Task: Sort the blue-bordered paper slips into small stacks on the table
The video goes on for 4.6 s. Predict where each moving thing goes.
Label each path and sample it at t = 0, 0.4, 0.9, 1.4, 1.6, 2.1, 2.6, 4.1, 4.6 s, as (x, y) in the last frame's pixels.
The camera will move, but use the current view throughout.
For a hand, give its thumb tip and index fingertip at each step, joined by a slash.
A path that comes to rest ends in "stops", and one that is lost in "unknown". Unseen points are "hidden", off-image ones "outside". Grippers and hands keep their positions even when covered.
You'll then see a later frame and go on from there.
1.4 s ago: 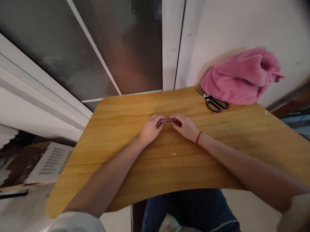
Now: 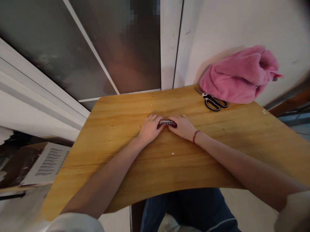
left hand: (164, 124)/(163, 122) (164, 124)/(164, 121) (166, 126)/(169, 116) (166, 125)/(169, 119) (167, 125)/(169, 119) (167, 123)/(168, 118) (167, 120)/(165, 122) (168, 121)/(164, 122) (159, 114)/(159, 118)
right hand: (168, 125)/(167, 123) (169, 123)/(167, 122) (169, 124)/(168, 124) (168, 122)/(169, 125) (168, 123)/(169, 126) (168, 122)/(174, 128) stops

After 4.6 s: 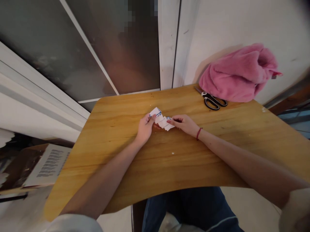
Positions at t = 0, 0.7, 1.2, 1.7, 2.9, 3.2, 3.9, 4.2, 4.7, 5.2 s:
stack of blue-bordered paper slips: (161, 120) (164, 121) (167, 121) (165, 121) (167, 123) (168, 123) (165, 120) (165, 120) (167, 120) (168, 121)
left hand: (158, 114)/(159, 118) (161, 117)/(163, 116) (162, 118)/(165, 115) (166, 119)/(166, 118) (166, 119)/(169, 121) (170, 120)/(170, 122) (164, 120)/(164, 120) (163, 121)/(163, 122) (163, 123)/(168, 117) (163, 123)/(167, 116)
right hand: (167, 121)/(175, 127) (166, 122)/(172, 128) (168, 118)/(171, 124) (166, 120)/(174, 126) (168, 117)/(173, 122) (168, 117)/(173, 123) (167, 120)/(171, 122) (168, 120)/(170, 122) (169, 122)/(169, 121) (169, 124)/(168, 121)

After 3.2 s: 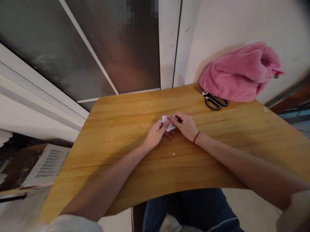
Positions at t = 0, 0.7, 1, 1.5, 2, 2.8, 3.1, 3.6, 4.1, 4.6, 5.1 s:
left hand: (170, 121)/(171, 122) (164, 120)/(164, 121) (164, 121)/(163, 122) (164, 123)/(169, 117) (163, 124)/(167, 116) (164, 124)/(168, 119) stops
right hand: (168, 117)/(174, 123) (168, 120)/(172, 122) (168, 121)/(171, 122) (169, 122)/(169, 121) (169, 124)/(168, 121) (170, 124)/(168, 123) (170, 124)/(167, 120) (170, 125)/(167, 121) (170, 124)/(167, 119) (170, 123)/(167, 120) (170, 122)/(167, 120)

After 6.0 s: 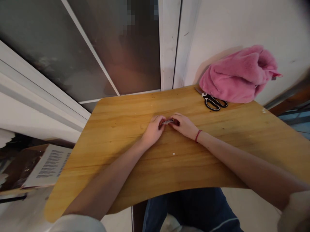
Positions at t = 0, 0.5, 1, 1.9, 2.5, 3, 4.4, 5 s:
stack of blue-bordered paper slips: (168, 121) (168, 119) (168, 120) (168, 118) (167, 116) (168, 116) (168, 116) (167, 113)
left hand: (164, 124)/(166, 122) (164, 122)/(166, 121) (164, 122)/(165, 121) (162, 119)/(164, 119) (161, 118)/(162, 118) (165, 122)/(165, 113) (166, 120)/(167, 114) (162, 118)/(161, 112)
right hand: (171, 124)/(168, 123) (170, 122)/(168, 121) (170, 121)/(169, 120) (169, 120)/(169, 118) (170, 119)/(168, 115) (171, 117)/(170, 113) (169, 121)/(168, 114) (173, 115)/(172, 110)

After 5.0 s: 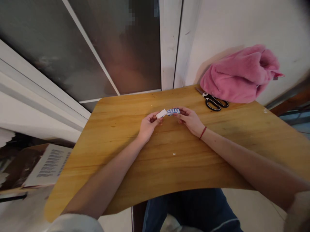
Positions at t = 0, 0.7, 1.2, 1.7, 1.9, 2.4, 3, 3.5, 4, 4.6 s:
stack of blue-bordered paper slips: (168, 113) (168, 118) (168, 119) (167, 114) (167, 114) (166, 118) (165, 118) (167, 121) stops
left hand: (162, 118)/(161, 112) (169, 124)/(167, 119) (170, 124)/(167, 119) (161, 122)/(162, 116) (159, 121)/(160, 115) (161, 119)/(162, 118) (158, 119)/(159, 117) (162, 121)/(163, 117) (163, 121)/(163, 117) (164, 122)/(165, 116)
right hand: (174, 115)/(173, 110) (169, 121)/(169, 115) (168, 122)/(168, 116) (174, 113)/(174, 109) (174, 112)/(175, 108) (170, 119)/(169, 114) (169, 120)/(168, 115) (168, 124)/(165, 118) (165, 131)/(164, 115) (167, 127)/(164, 120)

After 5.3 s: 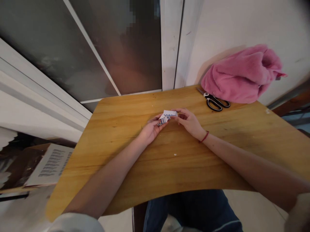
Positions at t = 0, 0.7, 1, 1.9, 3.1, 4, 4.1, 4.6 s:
stack of blue-bordered paper slips: (167, 117) (166, 120) (166, 121) (166, 121) (170, 123) (169, 126) (169, 126) (168, 123)
left hand: (161, 120)/(162, 114) (161, 120)/(162, 117) (164, 122)/(166, 117) (163, 121)/(166, 117) (168, 124)/(172, 120) (168, 124)/(170, 121) (167, 124)/(169, 121) (165, 122)/(169, 120)
right hand: (172, 116)/(170, 112) (169, 123)/(167, 117) (169, 124)/(166, 118) (169, 122)/(165, 116) (167, 127)/(163, 114) (166, 131)/(165, 124) (166, 131)/(165, 124) (167, 126)/(166, 121)

